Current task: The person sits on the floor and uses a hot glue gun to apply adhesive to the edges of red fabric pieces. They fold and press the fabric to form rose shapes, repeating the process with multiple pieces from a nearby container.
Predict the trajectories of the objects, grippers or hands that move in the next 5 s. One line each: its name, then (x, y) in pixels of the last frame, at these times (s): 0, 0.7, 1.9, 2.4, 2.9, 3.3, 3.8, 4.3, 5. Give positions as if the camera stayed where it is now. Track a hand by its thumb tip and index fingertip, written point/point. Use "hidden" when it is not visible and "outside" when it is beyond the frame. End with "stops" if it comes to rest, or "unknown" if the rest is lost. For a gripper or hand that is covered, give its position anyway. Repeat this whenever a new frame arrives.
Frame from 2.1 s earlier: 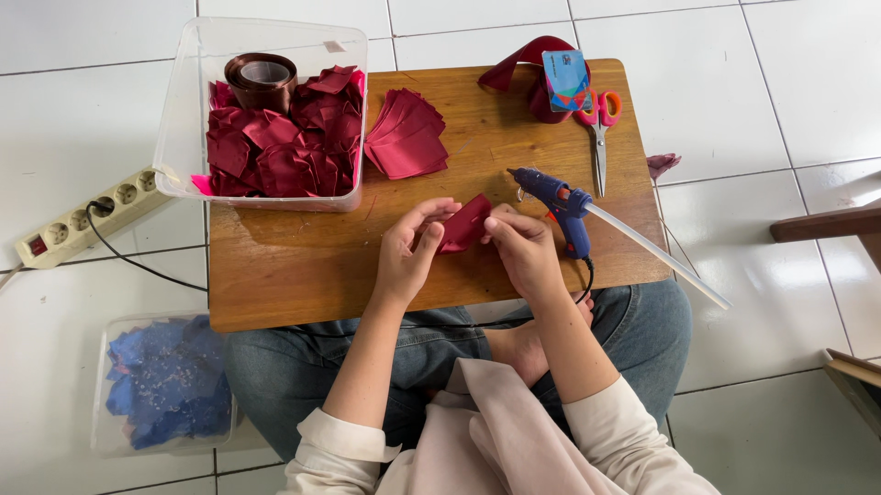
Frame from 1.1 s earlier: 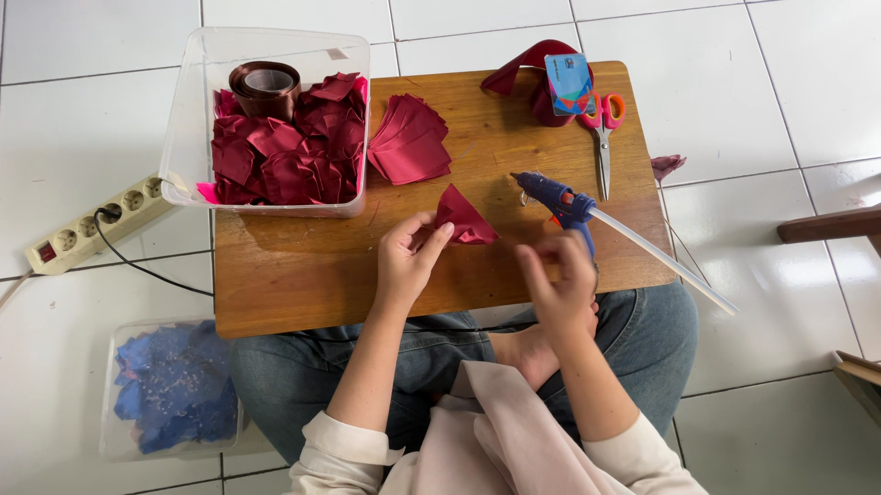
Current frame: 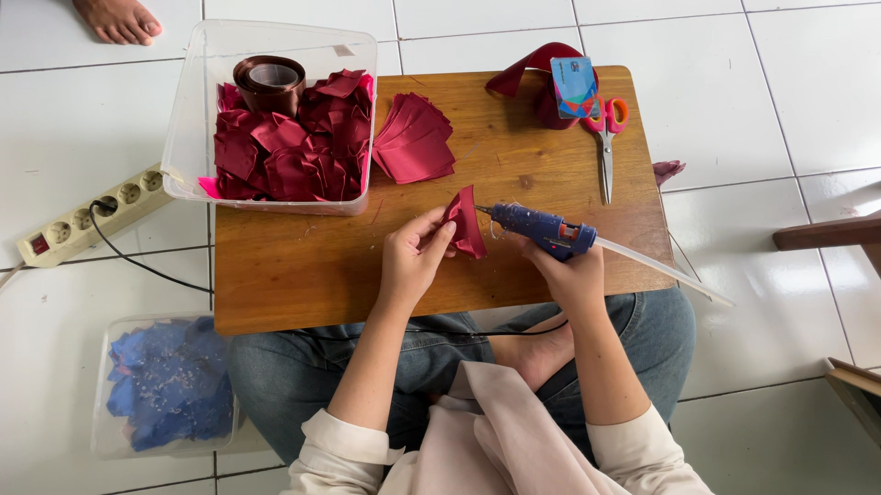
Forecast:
blue hot glue gun: (542, 228) (535, 229) (543, 226) (545, 241) (538, 247) (549, 244) (544, 240) (553, 201) (556, 202)
right hand: (513, 237)/(528, 251) (511, 239)/(522, 255) (526, 238)/(544, 262) (527, 252)/(548, 273) (524, 257)/(547, 279) (535, 256)/(561, 278) (530, 252)/(560, 272) (530, 213)/(558, 216) (478, 248)/(502, 212)

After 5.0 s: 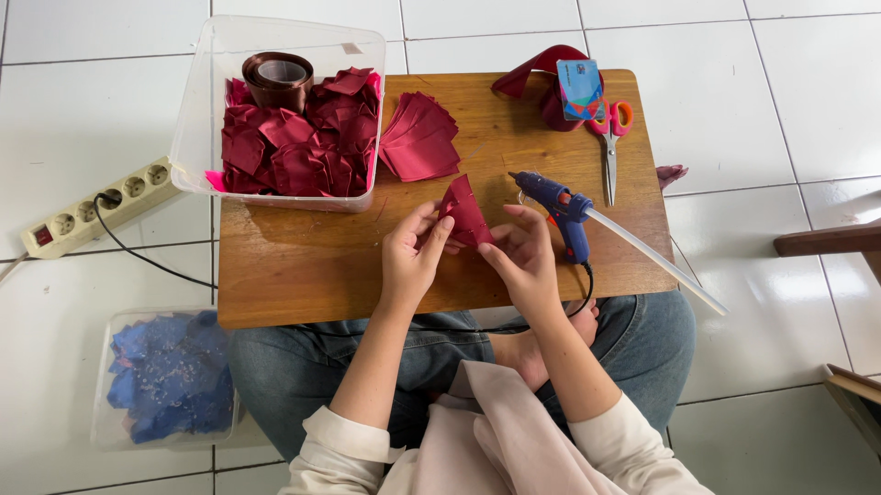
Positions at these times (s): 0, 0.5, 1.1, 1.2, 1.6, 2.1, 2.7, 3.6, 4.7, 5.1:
red satin fabric piece: (464, 214) (482, 199) (466, 201) (465, 201) (466, 203) (466, 199) (464, 206) (467, 209) (474, 262) (493, 209)
left hand: (450, 217)/(449, 200) (471, 236)/(472, 217) (473, 232)/(476, 227) (472, 232)/(474, 227) (475, 235)/(472, 230) (470, 235)/(463, 231) (463, 229)/(427, 213) (458, 227)/(411, 214) (456, 240)/(440, 186) (474, 246)/(461, 201)
right hand: (482, 246)/(506, 211) (496, 232)/(521, 227) (486, 240)/(504, 223) (485, 240)/(501, 225) (485, 238)/(496, 230) (477, 230)/(488, 231) (469, 228)/(492, 226) (464, 231)/(492, 208) (555, 226)/(479, 241) (557, 229)/(509, 202)

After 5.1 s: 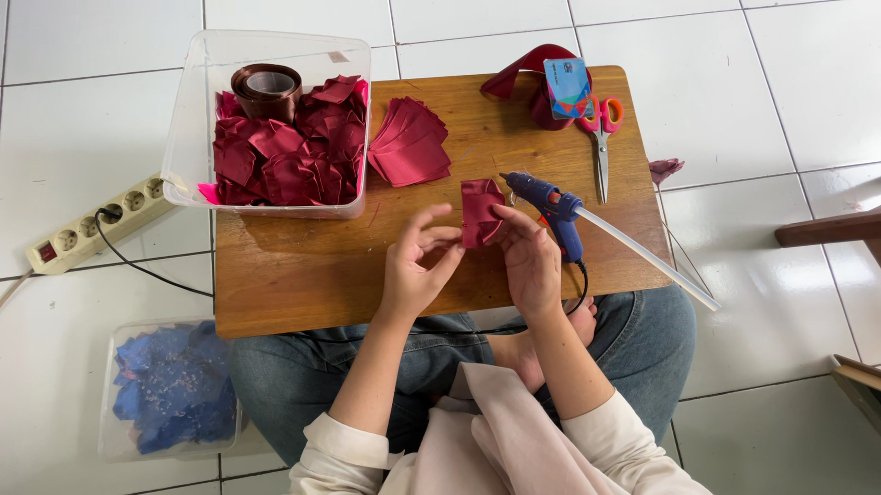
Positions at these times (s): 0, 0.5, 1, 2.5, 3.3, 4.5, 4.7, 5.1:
red satin fabric piece: (480, 212) (478, 212) (481, 211) (479, 228) (465, 238) (471, 228) stops
left hand: (463, 249)/(449, 205) (470, 244)/(471, 241) (470, 245)/(471, 241) (476, 248)/(439, 212) (448, 227)/(451, 224) (457, 231)/(461, 231) (457, 230)/(455, 223) (456, 231)/(454, 232)
right hand: (545, 230)/(497, 204) (487, 241)/(491, 225) (478, 242)/(487, 237) (483, 239)/(508, 244) (470, 252)/(494, 221) (491, 229)/(485, 229) (489, 230)/(484, 228) (491, 230)/(488, 235)

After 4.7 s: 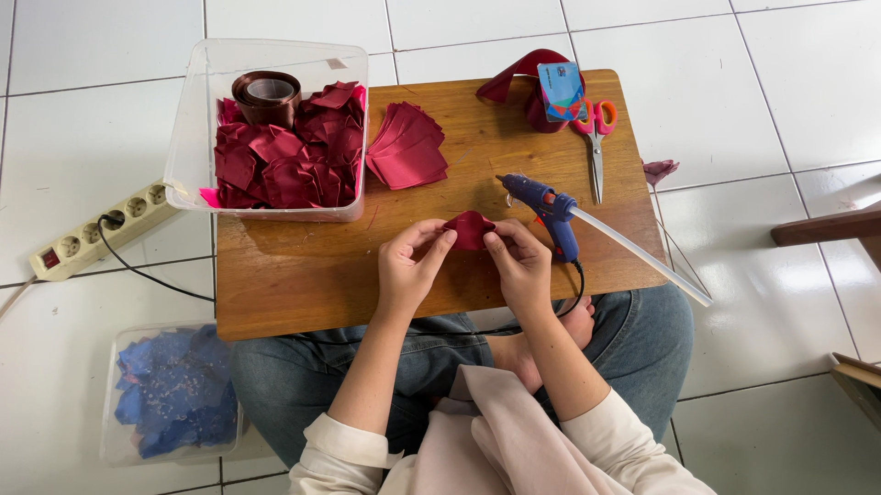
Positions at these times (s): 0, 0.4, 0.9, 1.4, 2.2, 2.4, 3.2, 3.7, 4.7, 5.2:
blue hot glue gun: (545, 205) (545, 205) (545, 205) (545, 205) (545, 205) (545, 205) (545, 205) (545, 205) (545, 206) (546, 224)
red satin fabric piece: (468, 230) (470, 233) (450, 222) (312, 155) hidden hidden hidden hidden hidden hidden
red satin fabric piece: hidden hidden hidden hidden (418, 163) (419, 162) (453, 229) (451, 226) (452, 230) (451, 234)
left hand: (455, 231)/(453, 224) (454, 232)/(451, 233) (431, 223)/(425, 215) (298, 146)/(291, 150) (418, 188)/(425, 157) (413, 190)/(425, 176) (441, 236)/(450, 243) (437, 246)/(448, 225) (440, 216)/(438, 218) (441, 220)/(439, 219)
right hand: (486, 231)/(482, 229) (488, 231)/(486, 236) (490, 229)/(481, 212) (498, 225)/(485, 217) (478, 236)/(480, 227) (477, 237)/(477, 231) (493, 238)/(495, 208) (482, 238)/(482, 225) (532, 232)/(546, 215) (524, 230)/(546, 251)

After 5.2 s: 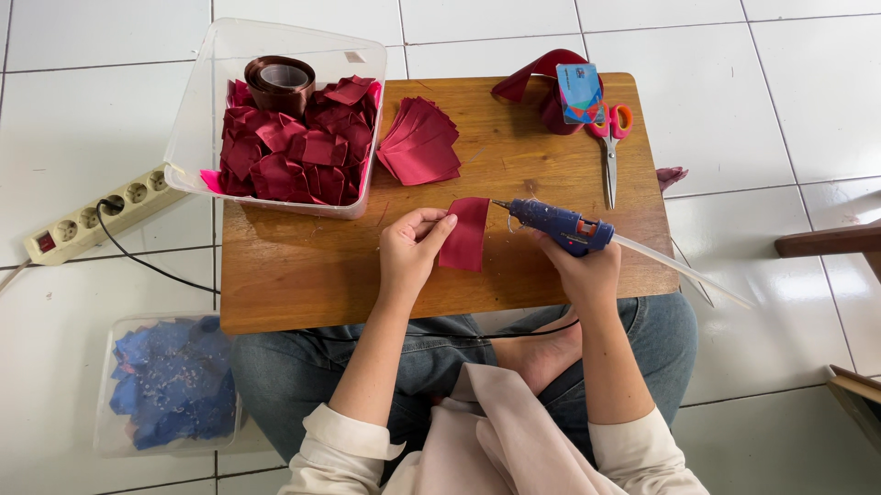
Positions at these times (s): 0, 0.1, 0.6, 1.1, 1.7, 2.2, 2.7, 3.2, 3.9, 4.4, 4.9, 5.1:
blue hot glue gun: (562, 227) (559, 227) (557, 226) (551, 228) (555, 246) (554, 249) (540, 254) (568, 213) stops
red satin fabric piece: (464, 232) (464, 234) (464, 234) (465, 232) (453, 217) (451, 215) (447, 211) (454, 218) (463, 229) (484, 212) (490, 206) (489, 205)
left hand: (455, 218)/(453, 217) (455, 219)/(452, 216) (454, 219)/(452, 216) (457, 219)/(456, 217) (429, 211)/(430, 211) (428, 210)/(429, 211) (425, 210)/(426, 211) (434, 212)/(435, 213) (448, 219)/(449, 215) (469, 235)/(463, 205) (474, 239)/(477, 230) (477, 238)/(477, 229)
right hand: (538, 232)/(560, 254) (538, 232)/(560, 257) (539, 236)/(562, 258) (535, 235)/(562, 257) (534, 253)/(560, 276) (535, 259)/(560, 280) (530, 267)/(556, 269) (545, 227)/(574, 225) (499, 258)/(491, 246) (496, 243)/(491, 234) (496, 233)/(495, 228) (490, 232)/(493, 228)

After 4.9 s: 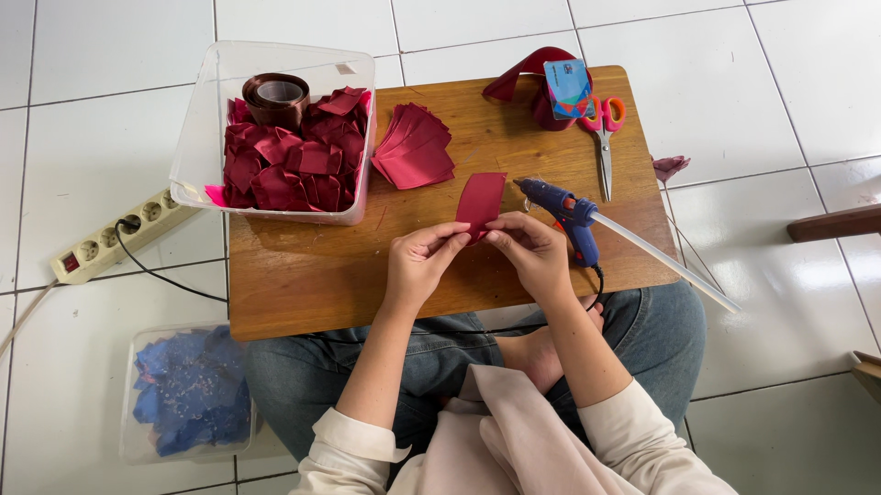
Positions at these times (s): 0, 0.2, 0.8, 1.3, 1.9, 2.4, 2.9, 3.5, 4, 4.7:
red satin fabric piece: (480, 203) (479, 203) (476, 199) (475, 207) (476, 206) (476, 206) (482, 206) (458, 233) (469, 248) (459, 261)
left hand: (467, 237)/(469, 227) (469, 236)/(469, 226) (473, 240)/(462, 223) (468, 239)/(463, 225) (467, 238)/(462, 226) (465, 235)/(462, 225) (464, 233)/(467, 227) (452, 225)/(450, 227) (469, 233)/(466, 236) (452, 232)/(457, 236)
right hand: (488, 230)/(487, 225) (483, 229)/(486, 225) (478, 224)/(482, 225) (471, 225)/(478, 229) (469, 226)/(481, 225) (467, 229)/(470, 224) (476, 229)/(480, 234) (460, 251)/(472, 258) (485, 233)/(485, 225) (472, 240)/(463, 236)

